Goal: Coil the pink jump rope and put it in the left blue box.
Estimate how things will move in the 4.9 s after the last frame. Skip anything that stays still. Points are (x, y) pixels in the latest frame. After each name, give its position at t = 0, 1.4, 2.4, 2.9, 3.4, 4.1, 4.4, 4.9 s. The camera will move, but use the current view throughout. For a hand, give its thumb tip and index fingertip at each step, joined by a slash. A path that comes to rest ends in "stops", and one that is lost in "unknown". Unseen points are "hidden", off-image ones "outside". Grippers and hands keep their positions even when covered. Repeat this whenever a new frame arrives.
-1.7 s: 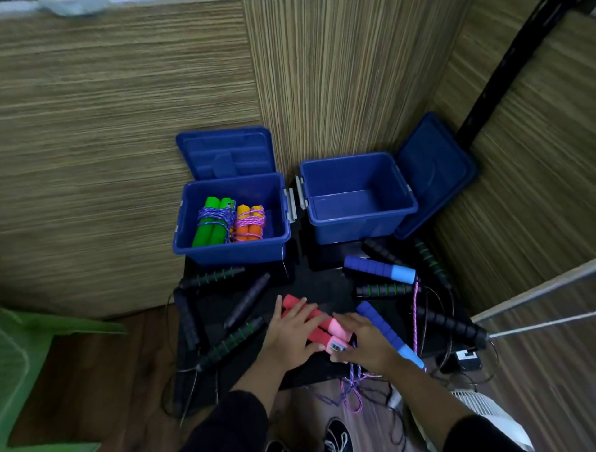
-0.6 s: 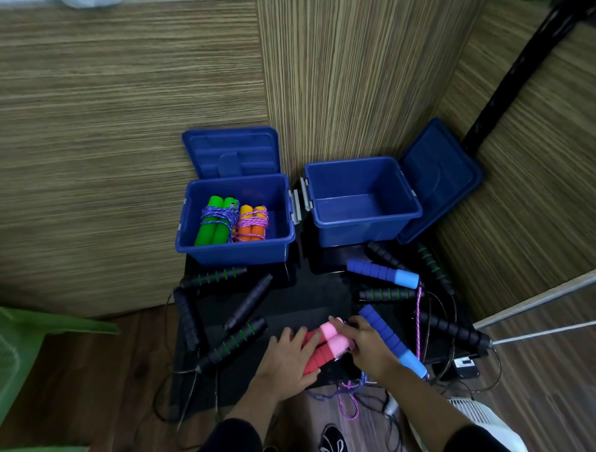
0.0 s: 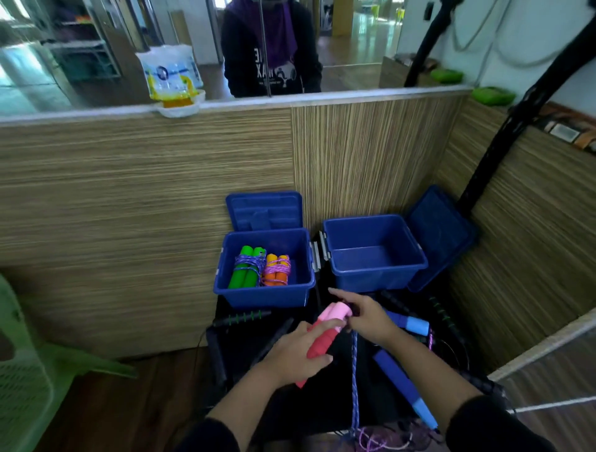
pink-handled jump rope: (323, 337) (284, 316) (228, 275) (290, 303) (238, 248) (282, 310) (230, 255) (256, 327)
left hand: (333, 357)/(342, 319) (298, 327)/(305, 293) (244, 271)/(234, 263) (300, 306)/(297, 276) (240, 242)/(229, 228) (285, 313)/(282, 289) (233, 247)/(220, 224) (270, 333)/(267, 299)
right hand: (348, 324)/(330, 291) (318, 246)/(316, 255) (275, 303)/(279, 313) (303, 253)/(308, 265) (276, 285)/(265, 300) (298, 252)/(302, 266) (271, 276)/(265, 296) (274, 260)/(281, 269)

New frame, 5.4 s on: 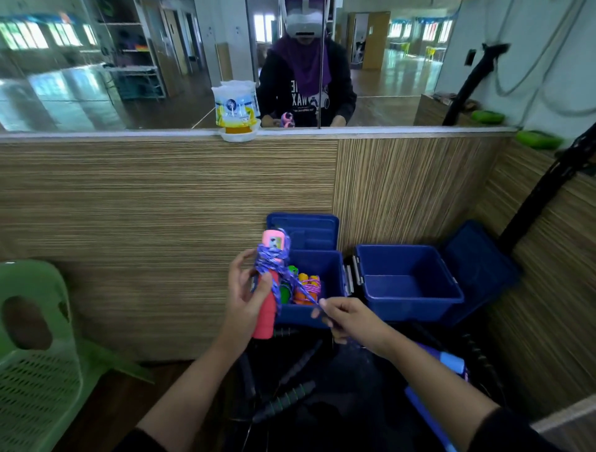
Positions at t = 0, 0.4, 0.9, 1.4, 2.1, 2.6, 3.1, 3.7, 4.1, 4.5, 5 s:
pink-handled jump rope: (270, 278) (279, 305) (316, 333) (318, 338) (312, 329) (318, 330) (326, 336) (317, 323) (308, 321) (315, 293) (311, 284)
left hand: (272, 275)/(258, 252) (289, 308)/(282, 279) (322, 351)/(324, 312) (325, 356)/(333, 320) (315, 345)/(322, 311) (318, 351)/(323, 313) (327, 362)/(328, 324) (323, 342)/(319, 313) (320, 330)/(307, 308) (316, 295)/(311, 278) (290, 290)/(289, 277)
right hand: (320, 303)/(315, 320) (317, 317)/(315, 316) (323, 308)/(325, 295) (327, 313)/(322, 298) (346, 301)/(345, 307) (344, 297)/(337, 296) (351, 304)/(343, 302) (344, 295)/(330, 305) (322, 306)/(319, 302) (313, 293)/(318, 277) (315, 280)/(320, 268)

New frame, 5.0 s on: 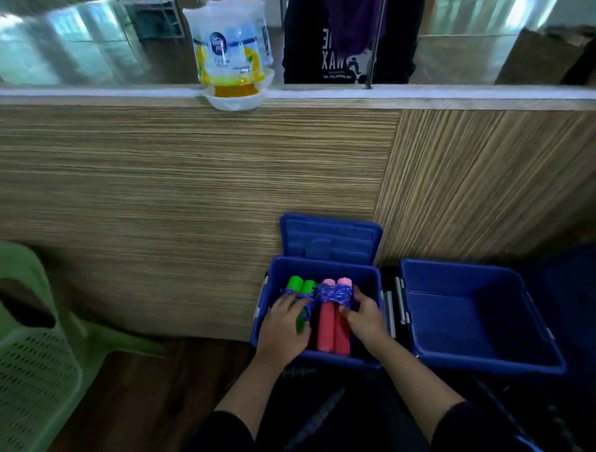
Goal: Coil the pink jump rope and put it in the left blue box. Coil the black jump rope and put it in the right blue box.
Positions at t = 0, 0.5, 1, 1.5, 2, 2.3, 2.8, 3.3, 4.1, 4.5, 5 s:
left hand: (307, 324)/(306, 301) (303, 319)/(300, 291) (278, 346)/(286, 329) (252, 412)/(261, 385) (271, 383)/(289, 354) (267, 375)/(289, 352) (213, 409)/(217, 375) outside/(264, 433) outside outside outside
right hand: (341, 309)/(348, 288) (311, 318)/(338, 282) (327, 332)/(349, 305) (312, 396)/(336, 358) outside/(325, 425) outside/(323, 435) outside/(317, 432) outside/(297, 416) outside outside outside

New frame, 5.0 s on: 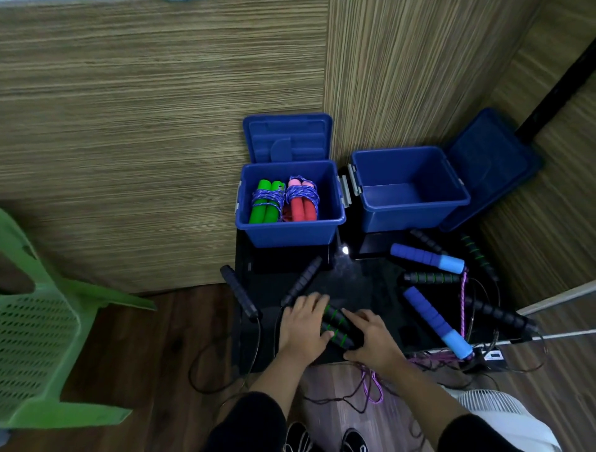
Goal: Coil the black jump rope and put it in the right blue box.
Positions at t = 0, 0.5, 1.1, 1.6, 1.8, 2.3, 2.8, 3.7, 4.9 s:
black jump rope with green-striped handles: (336, 326) (345, 326) (351, 329) (358, 291) (350, 262) (312, 203) (242, 178) (343, 249) (357, 276)
left hand: (333, 325)/(327, 293) (338, 329)/(336, 301) (341, 341)/(350, 307) (366, 305)/(370, 271) (359, 274)/(360, 240) (320, 199)/(301, 172) (254, 179)/(229, 150) (340, 247)/(340, 213) (349, 273)/(345, 243)
right hand: (342, 354)/(344, 305) (354, 345)/(359, 306) (373, 345)/(372, 312) (384, 279)/(377, 265) (381, 248)/(380, 228) (328, 269)/(318, 282) (365, 280)/(374, 293) (358, 229)/(351, 235) (351, 244)/(348, 242)

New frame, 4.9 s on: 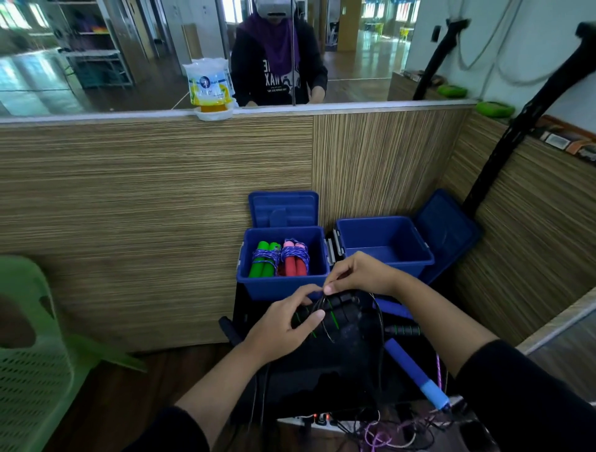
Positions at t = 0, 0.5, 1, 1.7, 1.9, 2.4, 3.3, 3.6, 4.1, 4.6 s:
black jump rope with green-striped handles: (329, 314) (318, 292) (267, 273) (310, 321) (308, 310) (249, 268) (241, 264) (263, 289) (284, 314) (307, 316)
left hand: (322, 311)/(322, 290) (315, 300)/(314, 276) (270, 275)/(258, 270) (315, 334)/(308, 290) (307, 317)/(305, 281) (249, 268)/(245, 252) (236, 259)/(236, 261) (258, 286)/(257, 288) (286, 308)/(284, 301) (299, 314)/(300, 303)
right hand: (325, 290)/(324, 289) (322, 280)/(315, 291) (287, 326)/(289, 332) (307, 294)/(304, 295) (313, 279)/(303, 286) (298, 324)/(301, 334) (297, 326)/(292, 329) (315, 291)/(319, 296) (300, 304)/(300, 309) (318, 286)/(313, 291)

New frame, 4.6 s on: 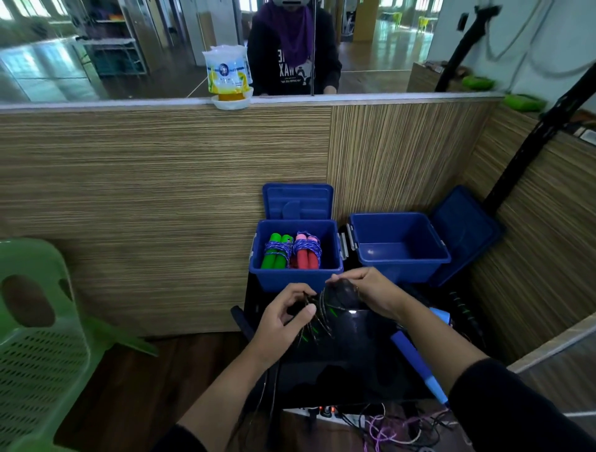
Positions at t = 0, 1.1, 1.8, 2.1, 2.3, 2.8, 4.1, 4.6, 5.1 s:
black jump rope with green-striped handles: (321, 309) (320, 328) (296, 292) (293, 290) (298, 295) (303, 302) (308, 285) (327, 269) (358, 258)
left hand: (315, 307)/(315, 297) (317, 335)/(315, 312) (308, 294)/(292, 283) (307, 287)/(287, 280) (316, 298)/(295, 281) (318, 309)/(300, 289) (318, 291)/(298, 280) (323, 268)/(316, 264) (354, 251)/(345, 250)
right hand: (333, 280)/(327, 285) (316, 297)/(323, 290) (339, 297)/(335, 290) (325, 299)/(321, 298) (329, 294)/(321, 292) (321, 297)/(323, 288) (324, 283)/(325, 263) (320, 282)/(338, 250) (352, 293)/(370, 237)

